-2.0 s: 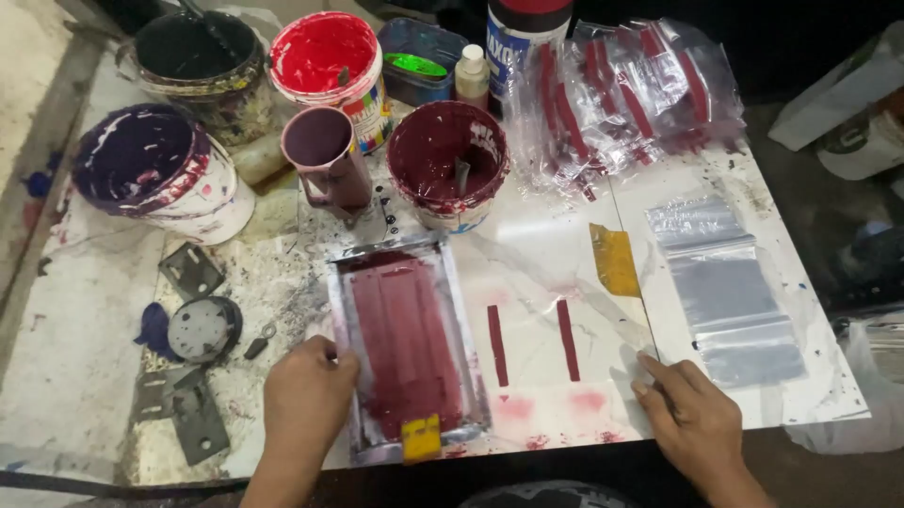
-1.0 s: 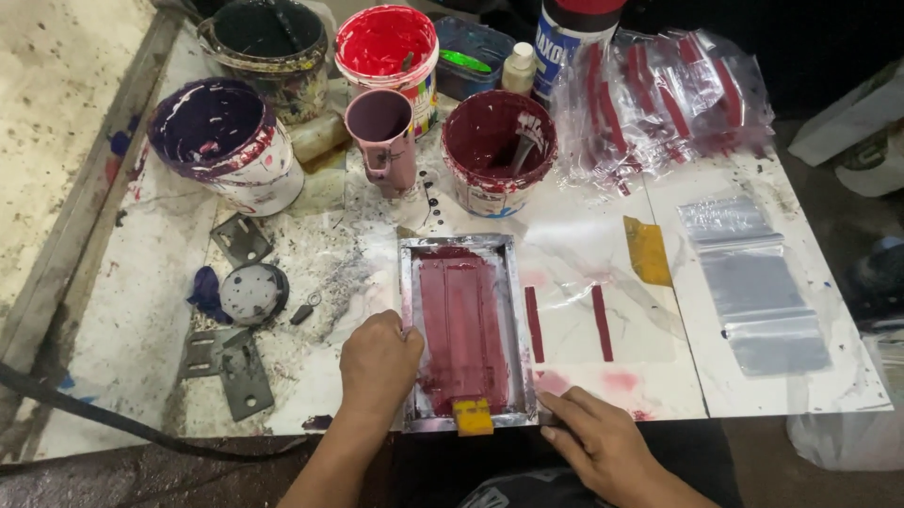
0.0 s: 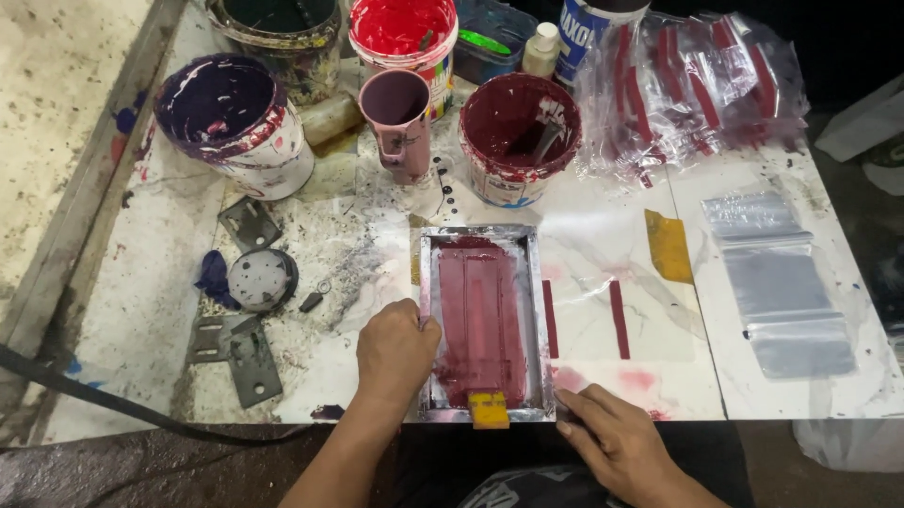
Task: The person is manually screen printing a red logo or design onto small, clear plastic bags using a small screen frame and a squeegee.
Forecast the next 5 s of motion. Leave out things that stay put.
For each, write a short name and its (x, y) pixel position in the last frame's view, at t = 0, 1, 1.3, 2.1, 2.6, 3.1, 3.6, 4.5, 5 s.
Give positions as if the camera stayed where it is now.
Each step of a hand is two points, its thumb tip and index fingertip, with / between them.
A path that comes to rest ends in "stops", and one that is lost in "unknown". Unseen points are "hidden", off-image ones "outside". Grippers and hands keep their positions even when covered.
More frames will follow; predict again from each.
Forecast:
small yellow squeegee: (487, 409) (487, 409) (487, 409) (487, 409) (487, 409) (487, 409) (487, 325) (465, 387) (482, 240)
left hand: (424, 322)/(415, 342) (424, 322)/(416, 337) (423, 322)/(415, 338) (424, 323)/(416, 340) (430, 324)/(416, 330) (445, 370)/(420, 317) (465, 413)/(430, 328) (461, 425)/(425, 335) (460, 425)/(427, 338)
right hand: (562, 424)/(559, 388) (561, 427)/(558, 391) (560, 428)/(556, 390) (558, 427)/(557, 390) (557, 429)/(549, 390) (516, 439)/(509, 391) (474, 334)/(492, 335) (481, 402)/(472, 391) (490, 244)/(496, 243)

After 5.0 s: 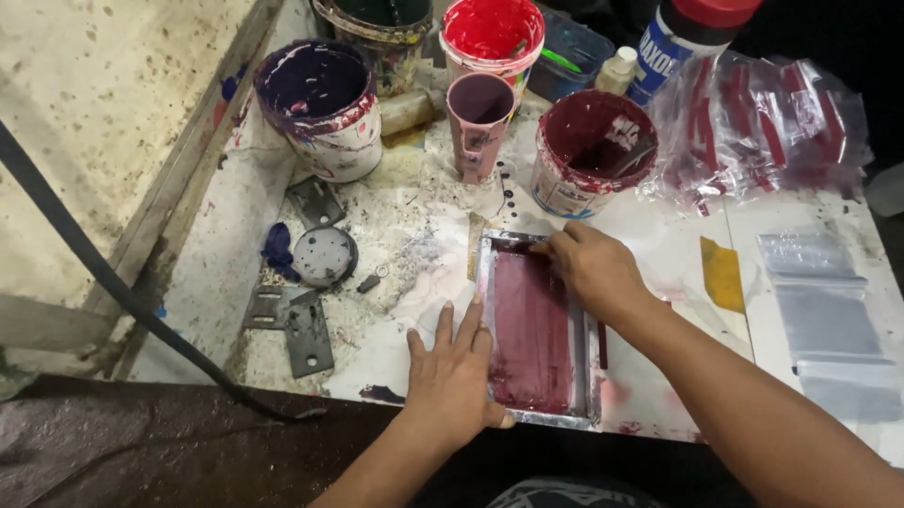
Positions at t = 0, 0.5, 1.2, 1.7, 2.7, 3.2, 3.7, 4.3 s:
small yellow squeegee: (541, 248) (525, 401) (529, 268) (528, 270) (517, 405) (538, 249) (524, 401) (534, 263)
right hand: (552, 253)/(558, 252) (545, 415)/(548, 414) (532, 270)/(533, 270) (534, 278)/(525, 276) (535, 420)/(530, 413) (542, 250)/(549, 251) (539, 410)/(545, 413) (540, 266)/(534, 263)

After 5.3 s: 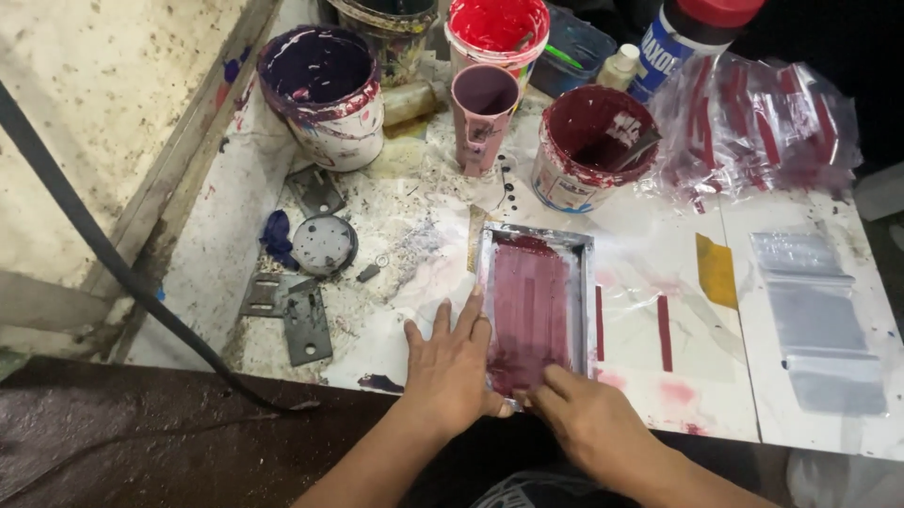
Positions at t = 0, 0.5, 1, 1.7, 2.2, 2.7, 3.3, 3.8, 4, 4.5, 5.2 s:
small yellow squeegee: (523, 397) (538, 256) (530, 331) (530, 356) (530, 240) (519, 395) (541, 310) (534, 263) (529, 348) (527, 400) (537, 402)
left hand: (509, 414)/(483, 327) (511, 416)/(485, 326) (512, 414)/(484, 327) (512, 417)/(485, 322) (516, 415)/(486, 331) (510, 413)/(485, 328) (509, 415)/(487, 325) (509, 413)/(486, 330) (507, 412)/(486, 325) (505, 413)/(487, 319) (482, 322)/(461, 299)
right hand: (534, 403)/(539, 406) (543, 259)/(535, 254) (536, 345)/(539, 331) (538, 358)/(541, 356) (533, 244)/(546, 245) (533, 410)/(538, 411) (556, 307)/(552, 315) (535, 266)/(543, 272) (537, 362)/(538, 348) (532, 415)/(535, 400) (757, 379)/(756, 357)

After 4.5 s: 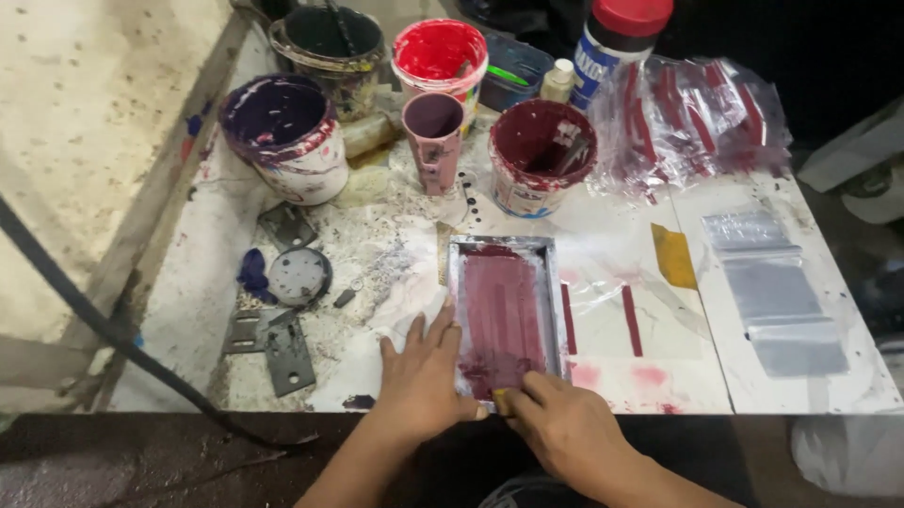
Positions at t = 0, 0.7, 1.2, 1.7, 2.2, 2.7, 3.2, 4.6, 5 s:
left hand: (483, 415)/(458, 327) (455, 331)/(433, 311) (466, 317)/(443, 317) (465, 318)/(446, 321) (463, 320)/(446, 323) (466, 317)/(447, 326) (463, 321)/(448, 335) stops
right hand: (508, 413)/(510, 399) (720, 353)/(718, 333) (702, 344)/(701, 324) (692, 349)/(689, 335) stops

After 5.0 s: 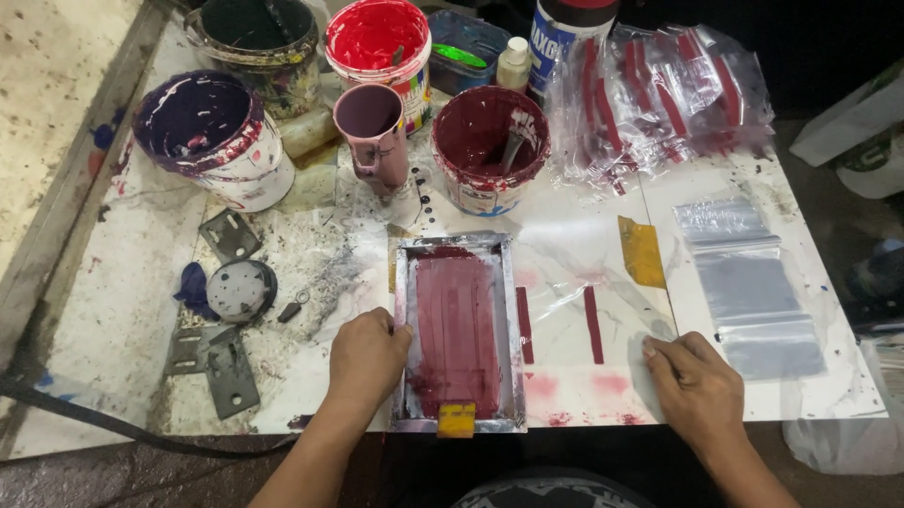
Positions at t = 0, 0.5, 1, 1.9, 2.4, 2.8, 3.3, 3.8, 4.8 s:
metal screen printing frame with red ink: (458, 332) (457, 330) (452, 329) (410, 336) (392, 336) (304, 334) (252, 332) (264, 330) (266, 316)
small yellow squeegee: (456, 419) (456, 419) (441, 421) (423, 427) (414, 420) (339, 409) (283, 407) (289, 405) (282, 412)
left hand: (403, 329)/(393, 348) (401, 328)/(392, 349) (391, 330)/(386, 351) (346, 347)/(344, 364) (330, 348)/(327, 368) (241, 354)/(246, 366) (193, 349)/(199, 374) (202, 348)/(186, 342) (413, 293)/(411, 282)
right hand: (653, 348)/(649, 338) (651, 347)/(649, 339) (655, 349)/(651, 341) (589, 363)/(580, 333) (485, 396)/(473, 371) (394, 386)/(390, 355) (328, 388)/(329, 363) (386, 377)/(380, 345) (658, 325)/(648, 300)

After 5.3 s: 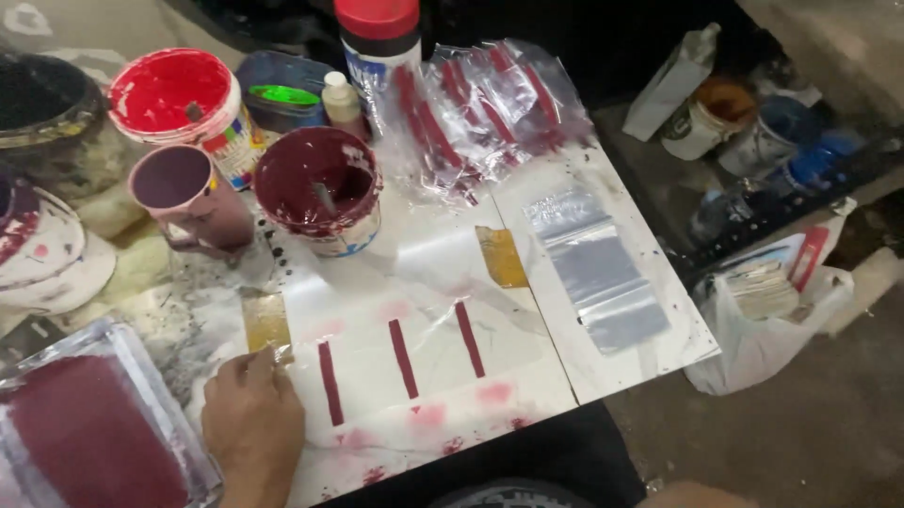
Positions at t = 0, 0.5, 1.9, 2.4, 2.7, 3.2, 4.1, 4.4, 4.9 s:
clear plastic bag strip with red stripes: (403, 358) (400, 359) (434, 312) (518, 194) (503, 124) (487, 102) (480, 113) stops
left hand: (274, 376)/(270, 355) (272, 378)/(270, 360) (251, 347)/(260, 353) (386, 173)/(400, 187) (377, 85)/(385, 90) (387, 59)/(390, 65) (478, 238)/(469, 214) (543, 303)/(538, 266) (620, 324)/(603, 309)

